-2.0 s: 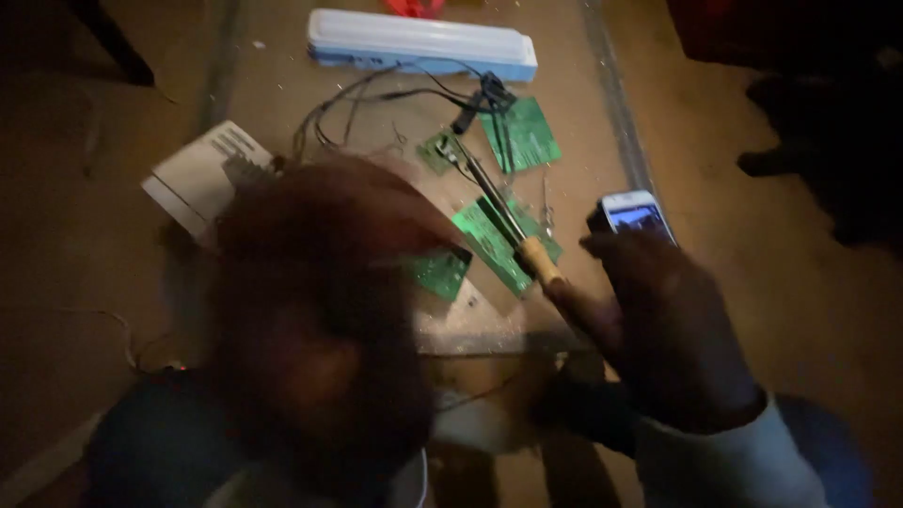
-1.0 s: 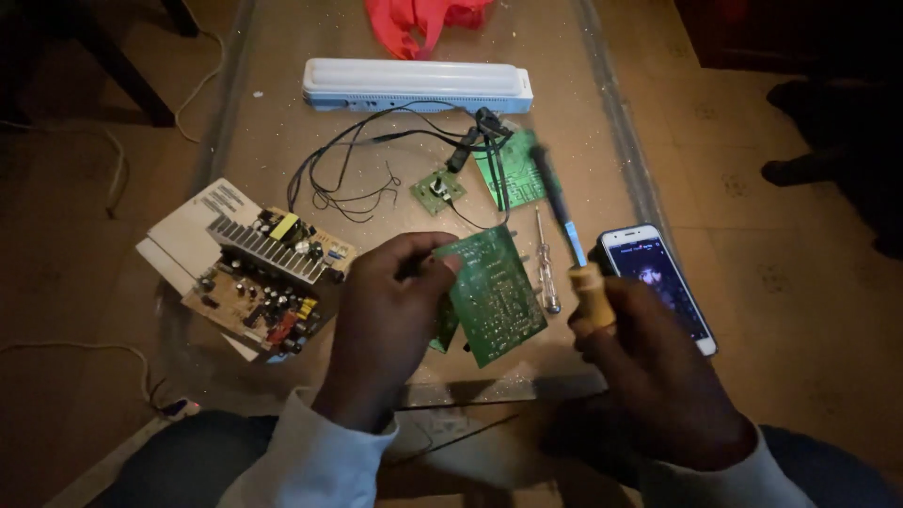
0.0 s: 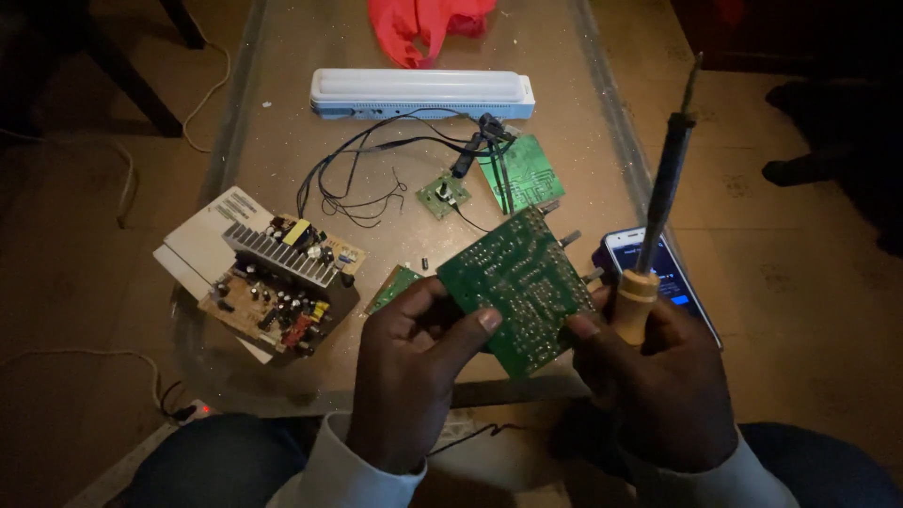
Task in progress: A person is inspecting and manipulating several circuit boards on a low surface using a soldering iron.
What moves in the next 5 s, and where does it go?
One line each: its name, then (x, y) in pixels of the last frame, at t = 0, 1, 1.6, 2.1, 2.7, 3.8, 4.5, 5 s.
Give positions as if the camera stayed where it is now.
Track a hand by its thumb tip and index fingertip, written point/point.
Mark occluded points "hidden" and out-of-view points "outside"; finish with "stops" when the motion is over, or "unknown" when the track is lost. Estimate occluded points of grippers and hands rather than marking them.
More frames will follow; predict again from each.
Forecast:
soldering iron with wooden handle: (648, 254) (653, 260) (639, 261) (699, 244) (668, 248) (670, 247) (688, 248) (684, 246)
circuit board with three knobs: (518, 292) (517, 300) (508, 331) (561, 275) (553, 284) (544, 281) (548, 272) (541, 270)
left hand: (487, 325)/(493, 304) (464, 292)/(492, 277) (451, 291)/(499, 262) (447, 316)/(437, 291) (470, 310)/(450, 303) (478, 293)/(479, 287) (491, 303)/(479, 291) (487, 302)/(472, 287)
right hand: (584, 328)/(588, 316) (583, 331)/(585, 310) (585, 336)/(580, 318) (619, 303)/(623, 297) (600, 305)/(607, 296) (600, 305)/(604, 297) (618, 300)/(620, 287) (616, 301)/(615, 285)

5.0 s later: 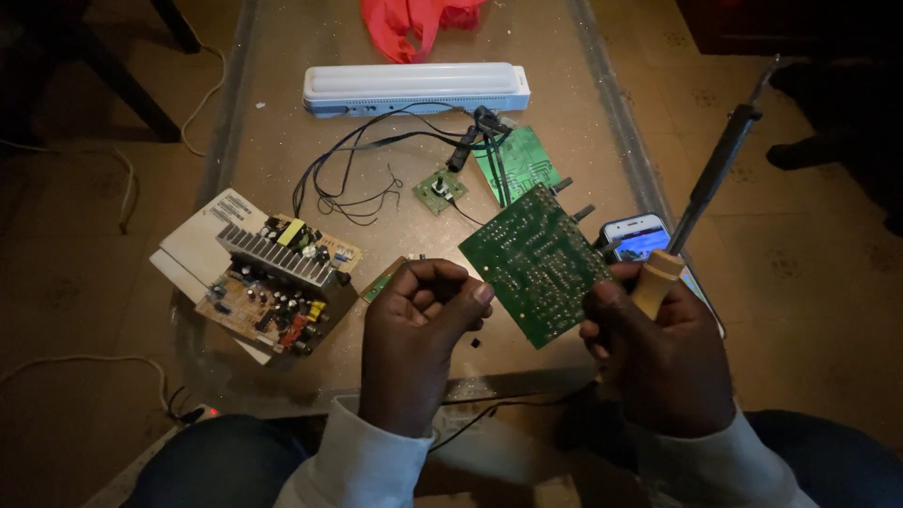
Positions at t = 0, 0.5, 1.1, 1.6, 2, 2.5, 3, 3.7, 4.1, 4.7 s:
soldering iron with wooden handle: (679, 236) (650, 246) (632, 244) (711, 241) (731, 226) (739, 231) (764, 223) (782, 223) (655, 255) (701, 249)
circuit board with three knobs: (536, 264) (526, 276) (500, 279) (461, 282) (457, 288) (454, 290) (453, 291) (457, 291) (493, 303) (528, 296)
left hand: (479, 298)/(464, 282) (450, 292)/(453, 274) (460, 276)/(484, 277) (404, 257)/(447, 248) (397, 263)/(435, 255) (403, 273)/(434, 264) (432, 283)/(442, 277) (467, 296)/(459, 274) (498, 310)/(498, 308) (515, 340)/(523, 319)
right hand: (611, 293)/(611, 277) (583, 298)/(584, 289) (580, 301)/(570, 290) (689, 280)/(708, 291) (689, 273)/(693, 276) (709, 274)/(716, 278) (722, 268)/(723, 272) (722, 265)/(701, 278) (592, 334)/(599, 314) (618, 319)/(630, 301)

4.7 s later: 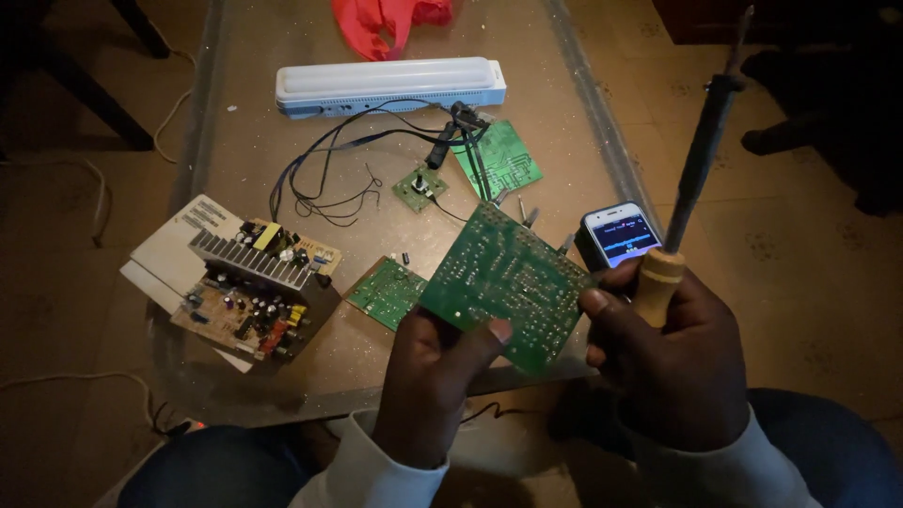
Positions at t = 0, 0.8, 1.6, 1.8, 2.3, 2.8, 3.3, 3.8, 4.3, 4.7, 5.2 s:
soldering iron with wooden handle: (674, 231) (631, 238) (667, 227) (677, 225) (664, 225) (658, 226) (653, 228) (650, 228) (652, 228) (643, 230) (695, 235)
circuit board with three knobs: (505, 286) (480, 286) (528, 306) (532, 301) (523, 306) (523, 308) (525, 310) (521, 305) (519, 308) (525, 310) (505, 301)
left hand: (494, 332)/(501, 311) (474, 330)/(471, 266) (560, 365)/(567, 312) (566, 360)/(557, 306) (517, 312)/(474, 246) (522, 324)/(493, 258) (524, 324)/(497, 260) (518, 322)/(488, 256) (500, 310)/(468, 259) (525, 326)/(481, 258) (495, 311)/(456, 249)
right hand: (596, 305)/(607, 288) (575, 304)/(574, 295) (603, 297)/(600, 275) (611, 293)/(612, 275) (608, 294)/(601, 276) (595, 295)/(596, 278) (596, 297)/(596, 276) (601, 293)/(592, 278) (597, 290)/(590, 278) (586, 292)/(585, 286) (591, 299)/(627, 299)

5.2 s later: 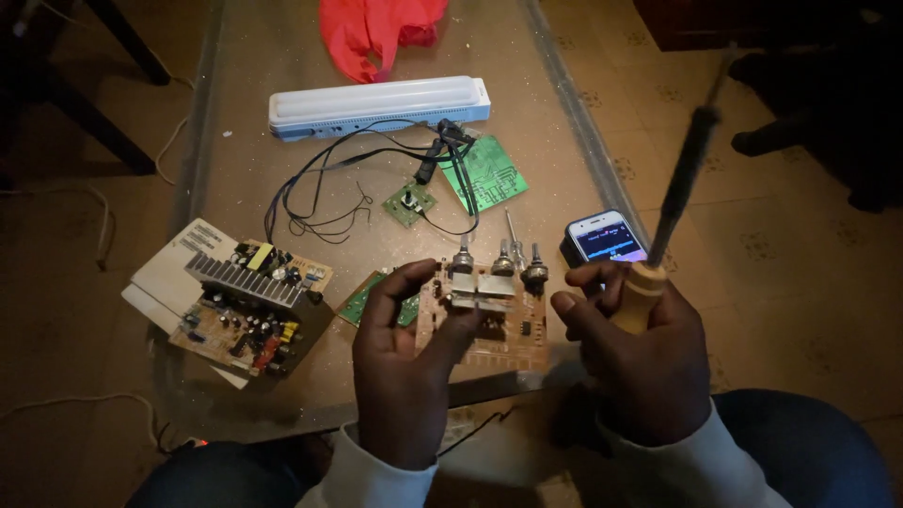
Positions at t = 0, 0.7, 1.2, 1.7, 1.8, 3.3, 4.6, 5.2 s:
soldering iron with wooden handle: (659, 246) (633, 250) (633, 249) (636, 247) (635, 246) (628, 245) (655, 243) (631, 251)
circuit board with three knobs: (483, 316) (509, 324) (516, 329) (516, 331) (517, 331) (510, 327) (509, 322) (503, 335)
left hand: (473, 326)/(434, 268) (500, 358)/(476, 309) (510, 357)/(487, 312) (510, 365)/(488, 310) (510, 368)/(491, 312) (498, 363)/(465, 279) (492, 336)/(463, 277) (515, 344)/(510, 313)
right hand: (565, 311)/(600, 309) (553, 319)/(584, 302) (552, 316)/(579, 297) (561, 315)/(593, 305) (559, 313)/(586, 306) (560, 319)/(571, 303) (576, 310)/(606, 308) (558, 321)/(585, 315)

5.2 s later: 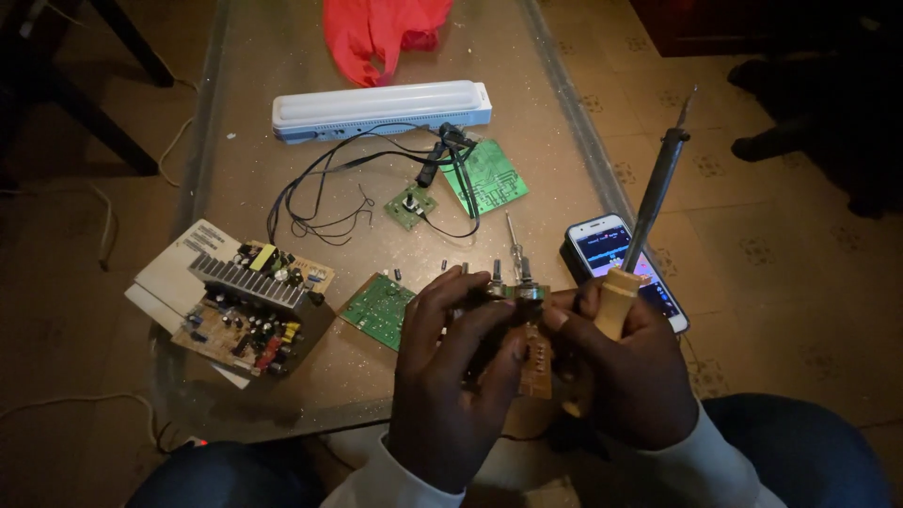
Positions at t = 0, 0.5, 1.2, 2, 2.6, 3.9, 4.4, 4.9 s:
soldering iron with wooden handle: (634, 254) (633, 255) (629, 255) (682, 239) (687, 240) (609, 253) (605, 256) (613, 255)
circuit board with three knobs: (505, 336) (505, 339) (501, 342) (530, 305) (533, 302) (493, 314) (494, 313) (489, 301)
small green circuit board: (380, 310) (380, 310) (380, 310) (380, 310) (380, 310) (400, 327) (401, 326) (394, 303)
left hand: (517, 344)/(513, 313) (519, 355)/(527, 337) (522, 356)/(519, 342) (385, 301)/(382, 290) (441, 353)/(395, 276) (432, 366)/(414, 308) (433, 350)/(397, 289) (427, 311)/(404, 278)
right hand: (560, 322)/(587, 317) (564, 318)/(588, 315) (557, 322)/(582, 318) (607, 291)/(618, 303) (609, 292)/(629, 294) (546, 308)/(567, 312) (546, 309)/(566, 314) (554, 302)/(563, 309)

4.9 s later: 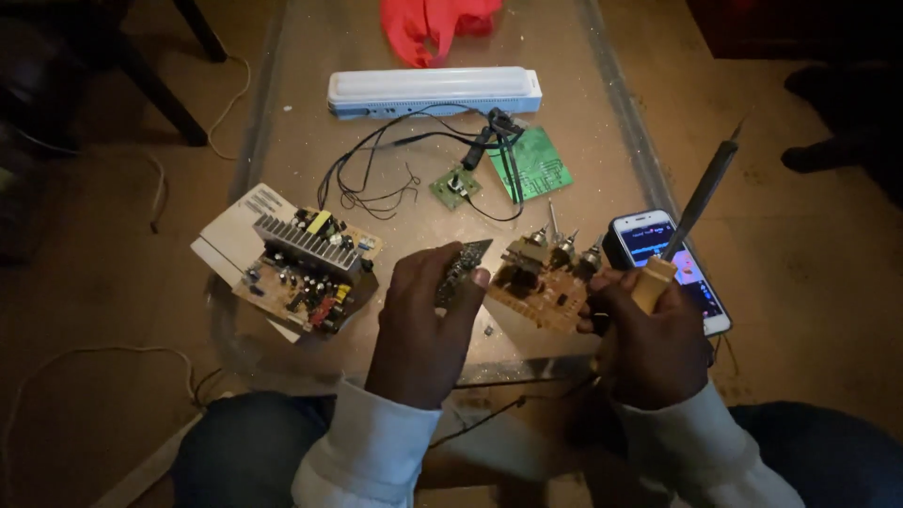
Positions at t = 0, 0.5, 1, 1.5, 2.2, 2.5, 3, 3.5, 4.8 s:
soldering iron with wooden handle: (672, 247) (635, 251) (603, 256) (587, 260) (617, 260) (652, 260) (697, 244) (676, 240) (711, 246)
circuit board with three knobs: (542, 282) (533, 292) stops
small green circuit board: (459, 272) (454, 298) (432, 294) stops
large circuit board with heatsink: (306, 268) (306, 268) (306, 268) (298, 264) (316, 244) (508, 277) (549, 329) (560, 330) (564, 325)
left hand: (483, 286)/(460, 253) (474, 335)/(458, 268) (487, 314)/(478, 285) (348, 253)/(245, 206) (379, 253)/(277, 190) (576, 331)/(475, 226) (436, 265)/(499, 258) (520, 320)/(527, 283) (510, 311)/(526, 301)
right hand: (605, 290)/(613, 298) (579, 302)/(593, 304) (563, 322)/(579, 310) (563, 329)/(576, 311) (575, 325)/(569, 311) (590, 306)/(574, 309) (636, 300)/(632, 299) (641, 283)/(620, 310) (662, 282)/(638, 301)

